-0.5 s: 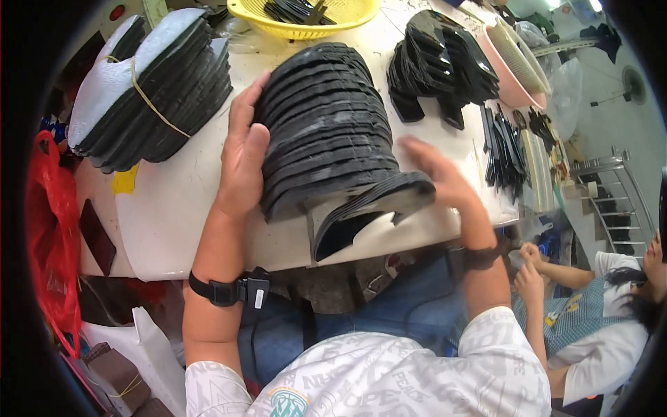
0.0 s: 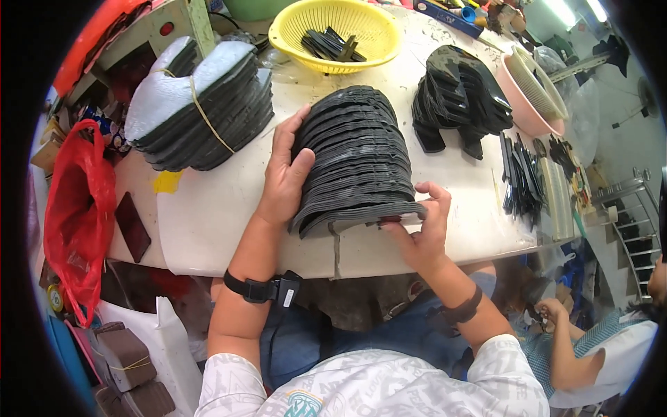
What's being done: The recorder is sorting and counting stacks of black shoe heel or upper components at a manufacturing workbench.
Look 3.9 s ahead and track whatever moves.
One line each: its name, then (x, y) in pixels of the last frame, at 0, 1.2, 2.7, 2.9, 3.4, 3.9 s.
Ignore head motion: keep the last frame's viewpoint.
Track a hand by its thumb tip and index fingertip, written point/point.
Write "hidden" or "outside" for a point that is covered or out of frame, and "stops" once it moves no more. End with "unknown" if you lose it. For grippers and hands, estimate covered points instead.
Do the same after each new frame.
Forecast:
stack of glossy black U-shaped shoe pieces: (352, 162) (350, 128) stops
left hand: (311, 149)/(308, 108) (243, 126)/(288, 123) (244, 154)/(252, 161) (245, 157)/(250, 163) (248, 151)/(253, 166) (253, 149)/(259, 155)
right hand: (385, 223)/(415, 207) (435, 112)/(398, 115) (416, 194)/(416, 201) (423, 189)/(422, 194) (438, 188)/(434, 189) (435, 188)/(430, 197)

